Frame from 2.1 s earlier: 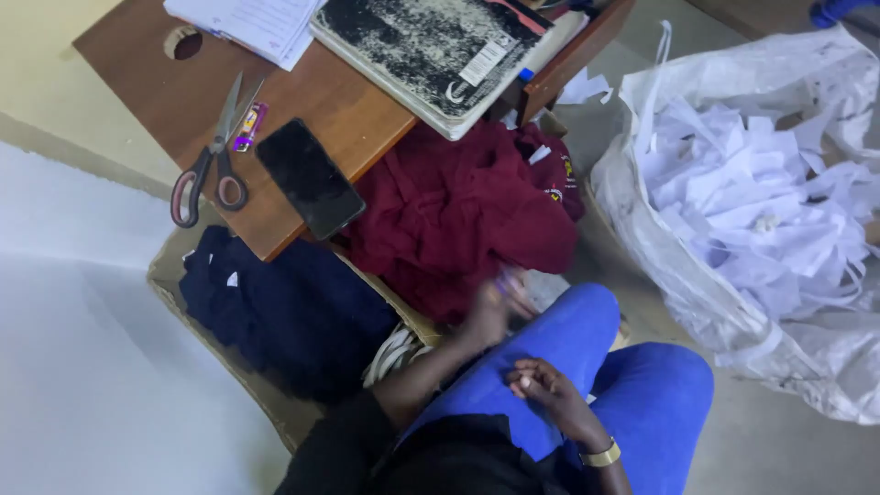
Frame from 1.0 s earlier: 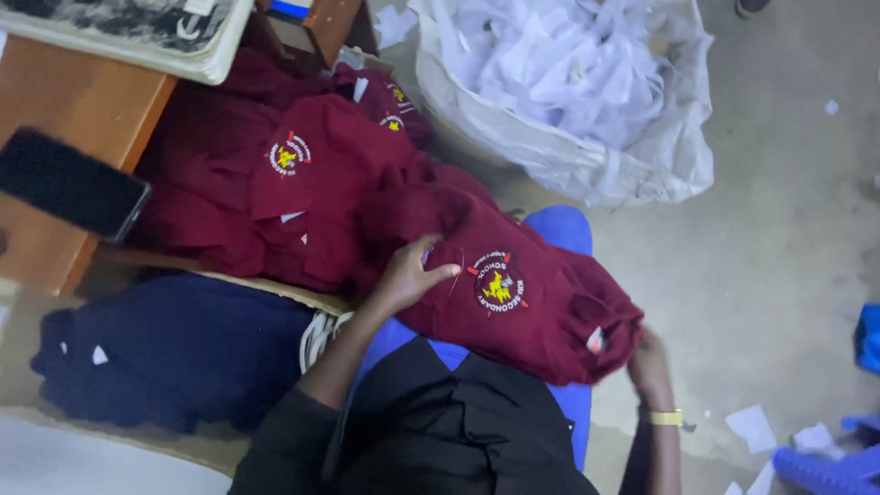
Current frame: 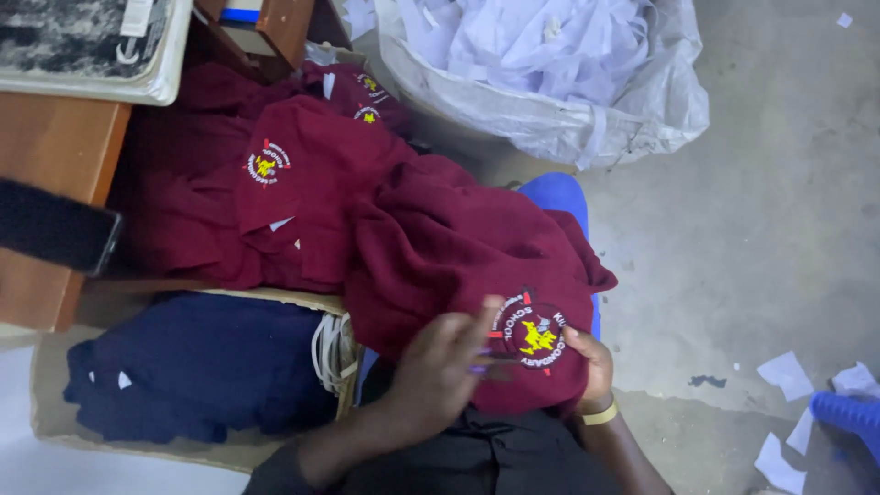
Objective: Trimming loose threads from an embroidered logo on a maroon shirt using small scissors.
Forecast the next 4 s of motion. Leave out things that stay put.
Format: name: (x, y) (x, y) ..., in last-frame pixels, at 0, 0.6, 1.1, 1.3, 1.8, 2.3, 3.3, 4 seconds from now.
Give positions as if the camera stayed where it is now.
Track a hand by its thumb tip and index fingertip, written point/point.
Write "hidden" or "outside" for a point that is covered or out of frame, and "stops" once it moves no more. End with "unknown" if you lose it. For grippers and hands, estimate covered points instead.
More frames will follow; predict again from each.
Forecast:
small purple thread snips: (490, 362) (496, 319) stops
left hand: (480, 361)/(492, 305) (495, 334)/(495, 297) (503, 335)/(498, 300) (502, 335)/(497, 300) (500, 334)/(497, 301) (501, 333)/(494, 299) (494, 331)/(497, 308) (494, 327)/(493, 306)
right hand: (566, 329)/(536, 311) (561, 340)/(537, 319) (562, 347)/(541, 323) (561, 347)/(540, 321) (562, 347)/(539, 322) (561, 345)/(536, 320) (558, 348)/(533, 326) (556, 351)/(530, 321)

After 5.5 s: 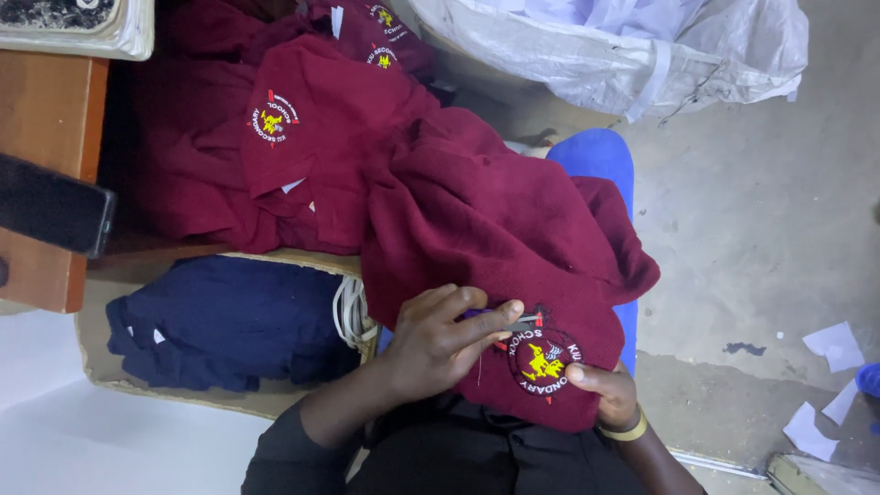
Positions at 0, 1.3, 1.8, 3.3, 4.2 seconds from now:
small purple thread snips: (505, 320) (509, 320) (505, 318) (506, 326) (512, 340)
left hand: (503, 328)/(518, 308) (506, 325)/(518, 300) (508, 321)/(514, 303) (520, 334)/(516, 300) (523, 356)/(527, 319)
right hand: (567, 369)/(552, 313) (560, 376)/(552, 316) (563, 373)/(551, 313) (586, 351)/(572, 297) (590, 328)/(579, 287)

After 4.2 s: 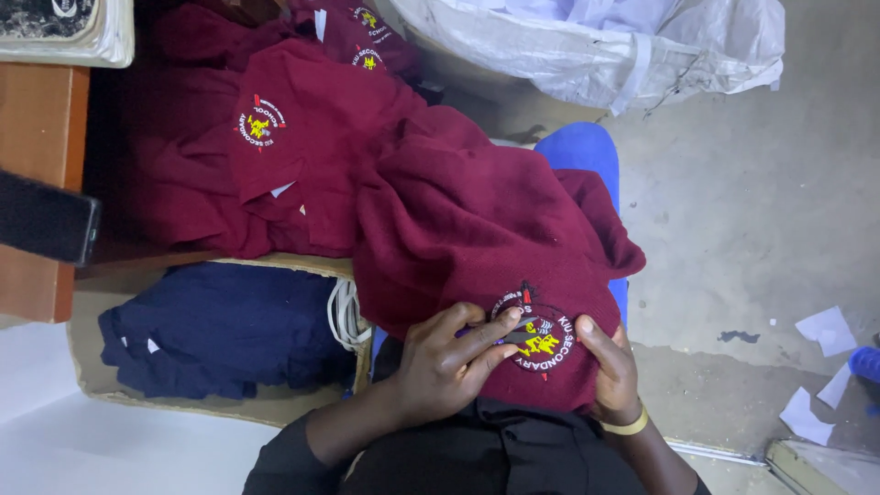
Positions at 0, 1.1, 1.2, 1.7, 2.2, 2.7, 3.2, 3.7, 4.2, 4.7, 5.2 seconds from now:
small purple thread snips: (502, 333) (501, 325) (499, 325) (508, 323) (505, 309) (499, 309) (499, 307) (507, 316) (517, 331) stops
left hand: (514, 349)/(515, 312) (516, 337)/(513, 315) (512, 334)/(517, 318) (515, 345)/(533, 324) (509, 320)/(543, 320) (509, 322)/(539, 321) (511, 322)/(531, 320) (516, 327)/(541, 322) (530, 352)/(535, 324) (535, 349)/(538, 321) (527, 342)/(531, 323)
right hand: (579, 318)/(567, 280) (573, 322)/(564, 282) (574, 322)/(566, 282) (565, 317)/(550, 292) (566, 313)/(553, 295) (562, 315)/(548, 298) (559, 315)/(544, 297) (565, 311)/(544, 287) (579, 303)/(555, 281) (578, 312)/(558, 288) (575, 307)/(548, 293)

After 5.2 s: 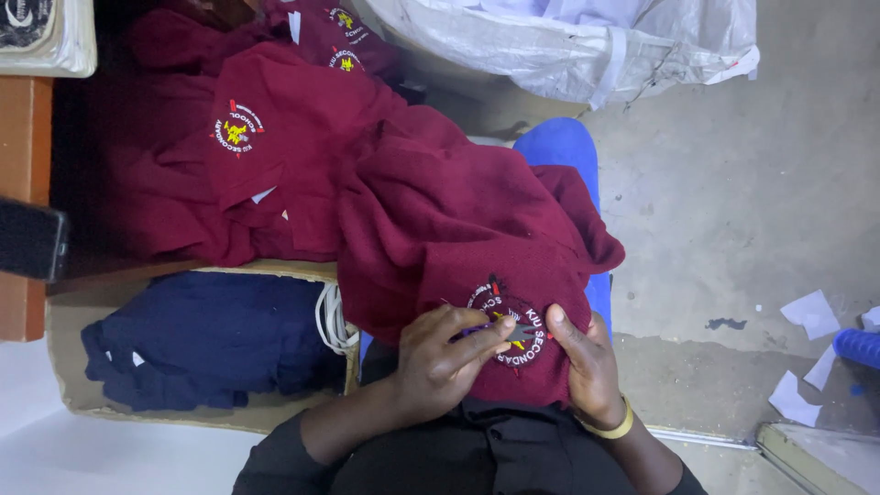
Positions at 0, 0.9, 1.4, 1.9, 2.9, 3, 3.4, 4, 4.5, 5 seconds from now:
small purple thread snips: (498, 331) (490, 324) (489, 324) (491, 322) (513, 340) (511, 340) (510, 391) (521, 363) stops
left hand: (508, 343)/(510, 323) (499, 339)/(515, 324) (495, 333)/(514, 326) (499, 333)/(516, 324) (509, 343)/(528, 335) (510, 344)/(529, 339) (525, 407)/(532, 369) (536, 377)/(531, 339) stops
right hand: (554, 306)/(528, 292) (551, 311)/(524, 297) (548, 312)/(521, 294) (552, 310)/(527, 291) (562, 301)/(526, 291) (561, 299)/(528, 302) (578, 319)/(563, 295) (566, 308)/(561, 315) (568, 306)/(566, 310) (567, 307)/(563, 307)

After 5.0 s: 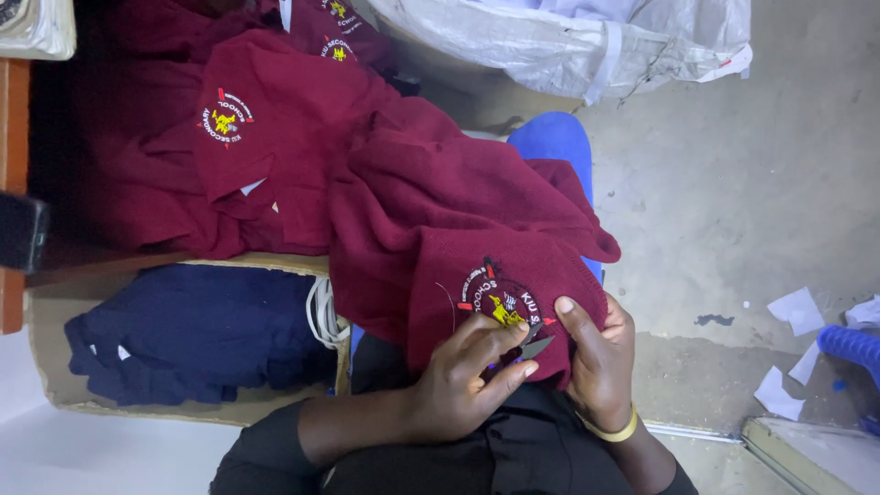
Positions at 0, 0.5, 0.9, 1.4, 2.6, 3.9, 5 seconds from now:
small purple thread snips: (514, 353) (522, 345) (525, 343) (525, 345) (491, 334) (501, 347) (507, 354)
left hand: (531, 367)/(525, 333) (525, 357)/(521, 337) (524, 355)/(528, 334) (528, 360)/(526, 333) (493, 348)/(504, 320) (497, 355)/(507, 329) (500, 362)/(511, 348)
right hand: (561, 300)/(557, 300) (560, 302)/(554, 291) (559, 304)/(551, 287) (562, 301)/(554, 292) (553, 326)/(546, 294) (544, 312)/(526, 294) (546, 312)/(531, 298)

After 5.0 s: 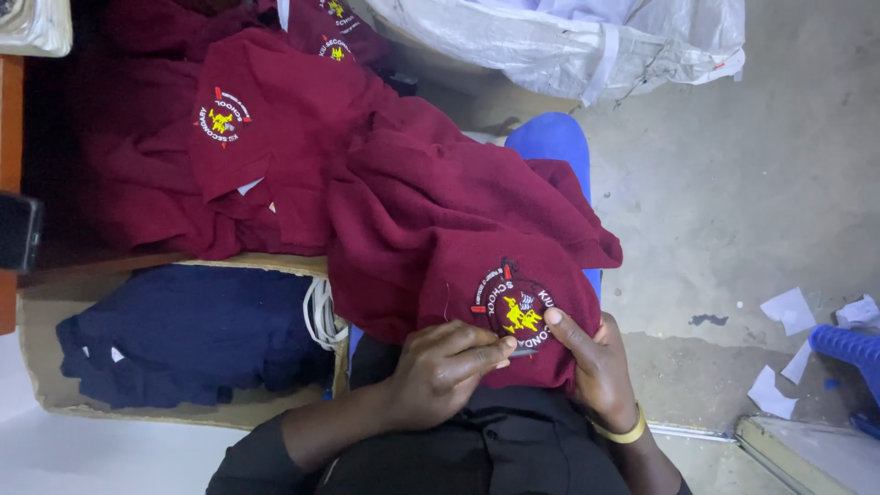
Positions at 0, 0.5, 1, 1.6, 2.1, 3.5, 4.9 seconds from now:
left hand: (501, 361)/(513, 347) (505, 356)/(509, 335) (500, 359)/(505, 340) (505, 354)/(509, 338) (504, 355)/(513, 346) (507, 341)/(522, 333) (501, 360)/(511, 341)
right hand: (548, 311)/(532, 297) (544, 314)/(530, 291) (552, 314)/(539, 286) (552, 314)/(536, 287) (551, 308)/(536, 285) (538, 319)/(534, 291) (551, 321)/(543, 278)

